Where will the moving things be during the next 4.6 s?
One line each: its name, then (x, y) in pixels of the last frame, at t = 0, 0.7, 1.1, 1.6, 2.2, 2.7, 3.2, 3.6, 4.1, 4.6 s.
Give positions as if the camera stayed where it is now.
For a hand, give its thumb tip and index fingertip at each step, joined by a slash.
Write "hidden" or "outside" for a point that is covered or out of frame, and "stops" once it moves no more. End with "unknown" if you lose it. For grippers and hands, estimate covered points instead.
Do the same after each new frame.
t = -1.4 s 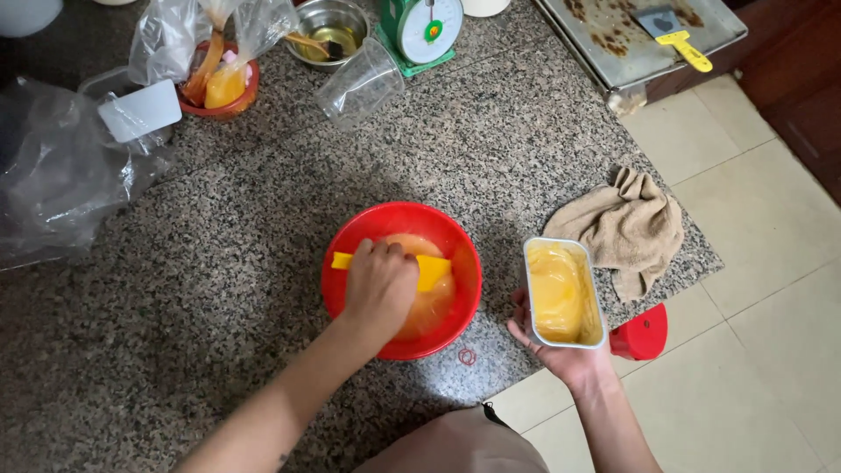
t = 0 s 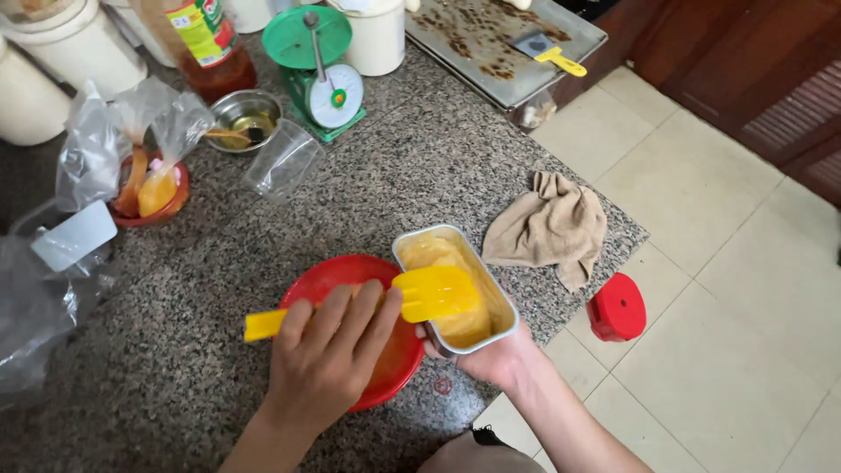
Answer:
yellow plastic spatula: (365, 309) (265, 325) (335, 325) (350, 335) (329, 285) (367, 320) (291, 327) (343, 334) stops
rectangular metal loaf tin with batter: (455, 289) (503, 283) (493, 300) (496, 300) (483, 286) (471, 286) (510, 279) (466, 335) outside (271, 467)
left hand: (379, 319)/(392, 293) (289, 333)/(291, 306) (344, 323)/(345, 325) (363, 339)/(361, 341) (341, 289)/(350, 273) (388, 334)/(400, 304) (302, 328)/(308, 319) (285, 397)/(300, 352) outside outside
right hand: (509, 283)/(475, 281) (508, 273)/(477, 272) (497, 275)/(457, 290) (498, 282)/(462, 296) (501, 273)/(469, 275) (518, 263)/(469, 266) (507, 267)/(465, 273) (453, 312)/(424, 326) (218, 458)/(229, 467) (290, 429)/(285, 423)

